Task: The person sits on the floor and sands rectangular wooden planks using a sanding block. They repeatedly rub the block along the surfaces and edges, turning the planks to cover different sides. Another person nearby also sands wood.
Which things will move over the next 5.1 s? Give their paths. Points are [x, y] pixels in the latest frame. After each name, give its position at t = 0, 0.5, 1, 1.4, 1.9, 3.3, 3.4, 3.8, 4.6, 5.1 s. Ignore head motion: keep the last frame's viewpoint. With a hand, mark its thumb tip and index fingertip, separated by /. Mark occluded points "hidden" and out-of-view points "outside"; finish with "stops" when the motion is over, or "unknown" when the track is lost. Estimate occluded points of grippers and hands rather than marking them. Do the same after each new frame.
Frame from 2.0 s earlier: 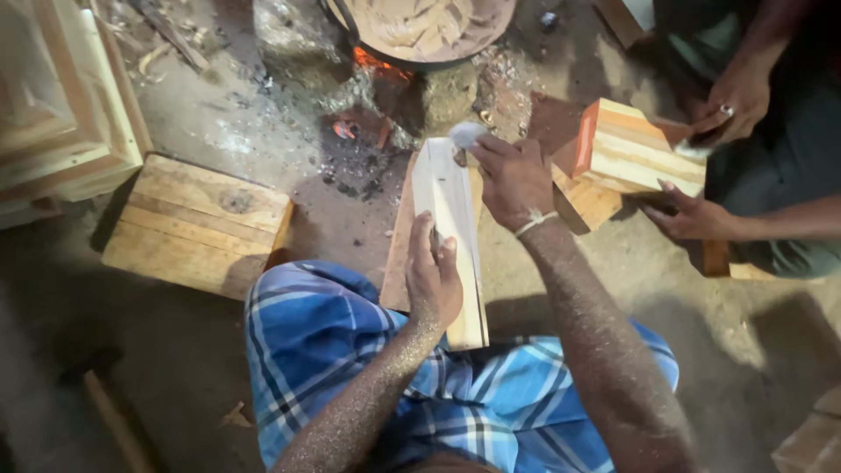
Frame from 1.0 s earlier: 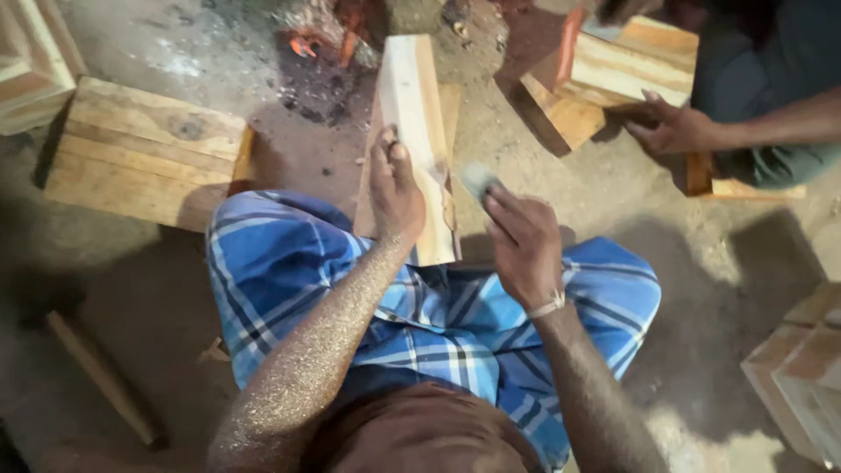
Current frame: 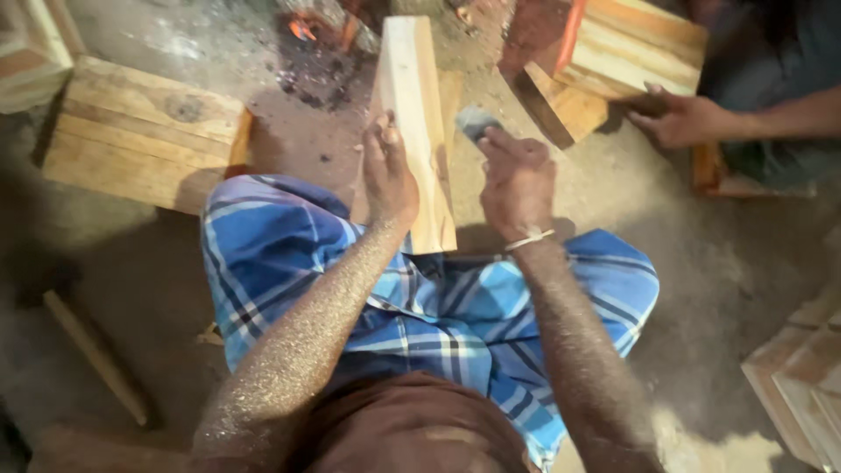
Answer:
wooden box with streaked grain: [415, 134] [416, 142] [420, 133] [415, 154] [420, 154] [427, 158] [427, 157] [426, 165] [443, 117] [456, 110]
black-handled metal scraper: [481, 129] [482, 284] [518, 249] [539, 235] [506, 193] [491, 181] [519, 244] [574, 168] [545, 131] [523, 102]
left hand: [393, 131]/[391, 114] [397, 136]/[391, 119] [439, 139]/[418, 59] [440, 174]/[457, 170] [403, 222]/[422, 185] [466, 283]/[448, 200] [455, 281]/[447, 201] [400, 140]/[341, 95] [486, 207]/[448, 196] [457, 258]/[425, 128]
right hand: [485, 166]/[477, 145] [492, 329]/[483, 300] [513, 276]/[521, 244] [537, 268]/[542, 235] [526, 225]/[507, 204] [530, 217]/[503, 188] [546, 284]/[525, 260] [576, 206]/[581, 176] outside [520, 144]/[529, 91]

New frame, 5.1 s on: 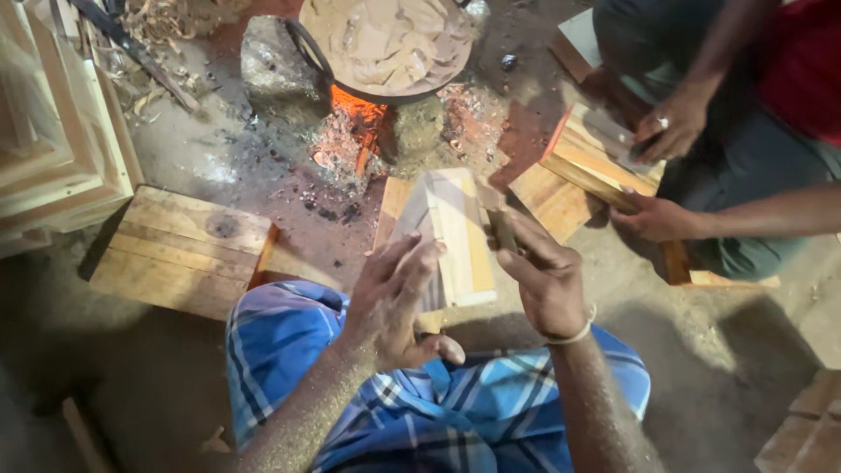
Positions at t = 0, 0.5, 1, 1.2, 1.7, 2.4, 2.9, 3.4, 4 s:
wooden box with streaked grain: [447, 239] [449, 244] [406, 245] [390, 247] [409, 227] [414, 227] [416, 220] [413, 235] [417, 255]
black-handled metal scraper: [499, 223] [481, 179] [524, 339] [533, 329] [519, 263] [415, 142] [517, 291] [520, 268] [452, 168]
left hand: [457, 359]/[424, 257] [466, 355]/[430, 246] [415, 267]/[357, 199] [401, 234]/[369, 162] [412, 273]/[434, 238] [395, 285]/[401, 220] [439, 303]/[392, 251] [438, 226]/[380, 170] [416, 206]/[388, 187]
right hand: [501, 255]/[504, 215] [508, 216]/[491, 191] [536, 388]/[533, 355] [543, 376]/[545, 341] [522, 285]/[521, 247] [460, 175]/[430, 153] [546, 336]/[524, 307] [523, 291]/[525, 254] [452, 201]/[448, 180]

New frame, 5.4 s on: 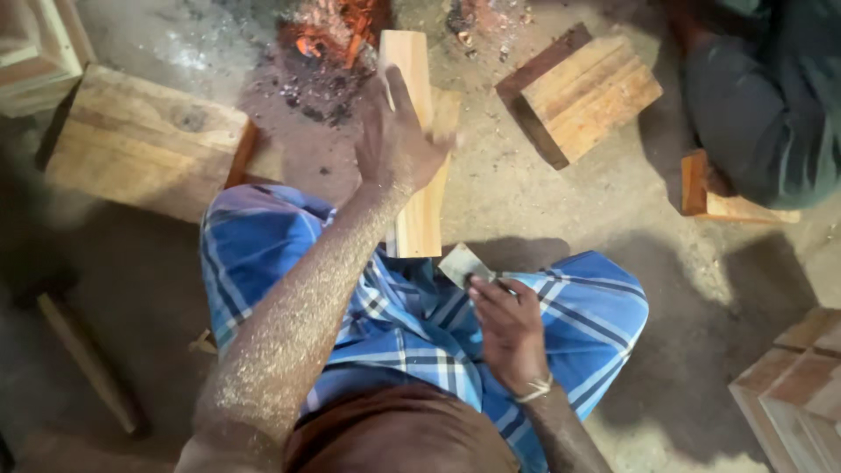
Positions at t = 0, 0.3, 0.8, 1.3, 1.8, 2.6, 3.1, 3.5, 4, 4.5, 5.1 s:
wooden box with streaked grain: [413, 145] [413, 158] [420, 175] [421, 175] [420, 170] [427, 191] [449, 174] [438, 149] [439, 143] [442, 140] [432, 149]
black-handled metal scraper: [470, 271] [570, 258] [448, 107] [452, 123] [486, 272] outside [513, 43] [537, 121] [480, 42] [517, 253] [527, 152]
left hand: [446, 136]/[390, 71] [430, 174]/[465, 142] [387, 230]/[409, 189] [386, 248]/[409, 198] [376, 247]/[400, 188] [459, 132]/[392, 70] [477, 253]/[466, 253] [441, 272]/[406, 155] [452, 257]/[412, 134] [498, 140]/[403, 26] [422, 212]/[450, 176]
right hand: [479, 309]/[470, 294] [555, 287]/[571, 253] [457, 135]/[453, 104] [477, 153]/[455, 131] [490, 296]/[484, 279] outside outside [539, 154]/[543, 103] [502, 100]/[489, 67] [536, 312]/[526, 273] [530, 194]/[535, 146]

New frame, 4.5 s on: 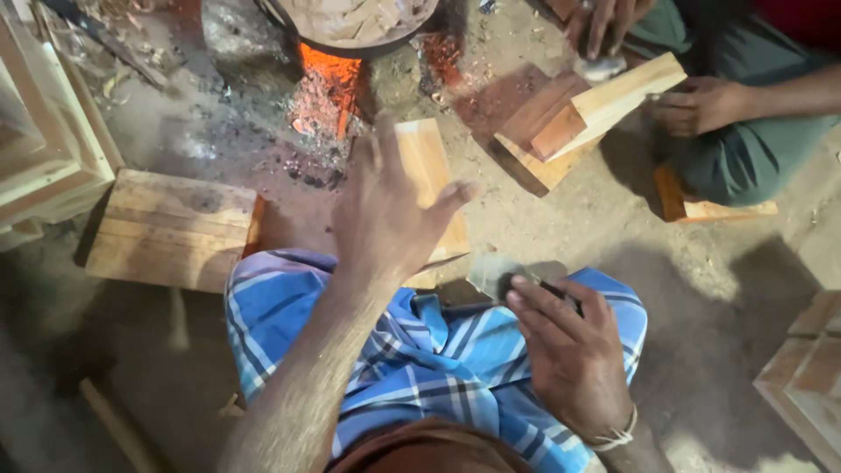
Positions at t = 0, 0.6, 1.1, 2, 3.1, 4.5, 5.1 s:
wooden box with streaked grain: [423, 194] [416, 203] [416, 206] [319, 146] [427, 198] [417, 225] [422, 220]
black-handled metal scraper: [503, 280] [500, 192] [413, 122] [550, 273] [425, 286] [488, 199] [438, 258]
left hand: [469, 188]/[378, 113] [415, 256]/[434, 222] [433, 290]/[430, 231] [330, 165]/[289, 146] [416, 194]/[391, 166] [407, 211]/[407, 192] [411, 206]/[400, 178]
right hand: [529, 331]/[513, 297] [509, 227]/[506, 186] [466, 159]/[430, 133] [545, 288]/[531, 278] [440, 318]/[427, 289] [504, 207]/[496, 194] [438, 260]/[462, 247]

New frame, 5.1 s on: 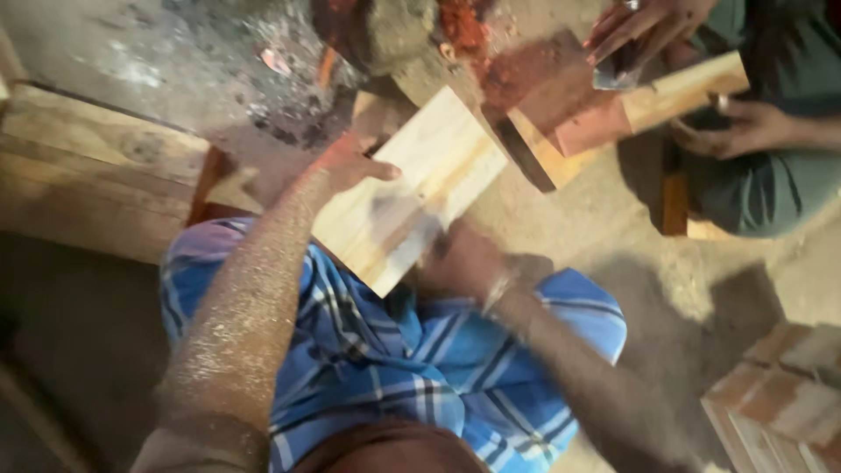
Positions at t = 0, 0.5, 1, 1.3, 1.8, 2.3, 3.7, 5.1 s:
wooden box with streaked grain: [410, 191] [417, 184] [423, 211] [392, 192] [411, 187] [412, 178] [407, 190] [407, 190]
black-handled metal scraper: [423, 243] [393, 301] [490, 92] outside [505, 88] [348, 248] [502, 178] [510, 160]
left hand: [401, 174]/[392, 136] [408, 172]/[401, 145] [422, 185]/[411, 165] [396, 219]/[384, 209] [375, 222]/[371, 206] [318, 157]/[330, 169] [311, 165]/[322, 176] [308, 163]/[318, 172]
right hand: [423, 247]/[451, 233] [389, 332]/[402, 305] [511, 124]/[514, 100] outside [524, 96]/[506, 74] [344, 280]/[355, 244] [503, 202]/[510, 178] [524, 194]/[524, 175]

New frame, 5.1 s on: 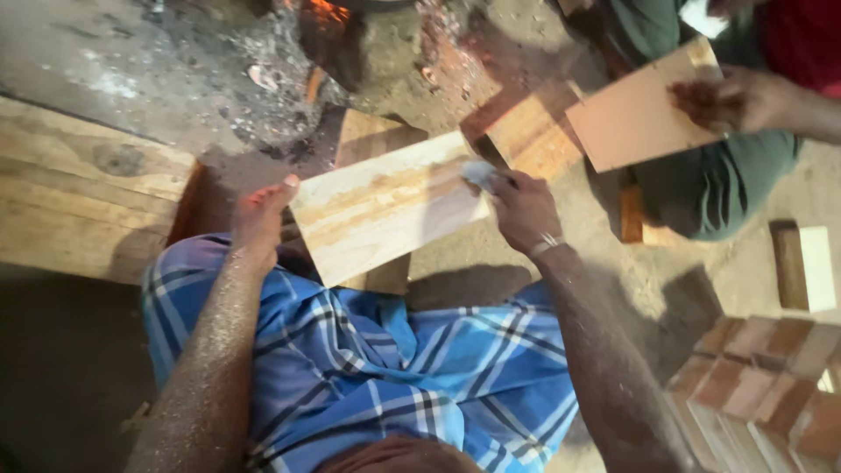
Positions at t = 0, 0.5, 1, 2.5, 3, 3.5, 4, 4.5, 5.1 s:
wooden box with streaked grain: [389, 206] [427, 228] [461, 249] hidden hidden hidden hidden hidden hidden
black-handled metal scraper: [485, 177] [500, 245] [577, 323] hidden hidden [481, 252] [496, 292] outside [460, 7]
wooden box with white panel: hidden hidden hidden hidden hidden hidden [388, 193] [404, 204] [411, 202]
right hand: [499, 209]/[498, 191] [512, 257]/[498, 256] [515, 328]/[522, 310] unknown

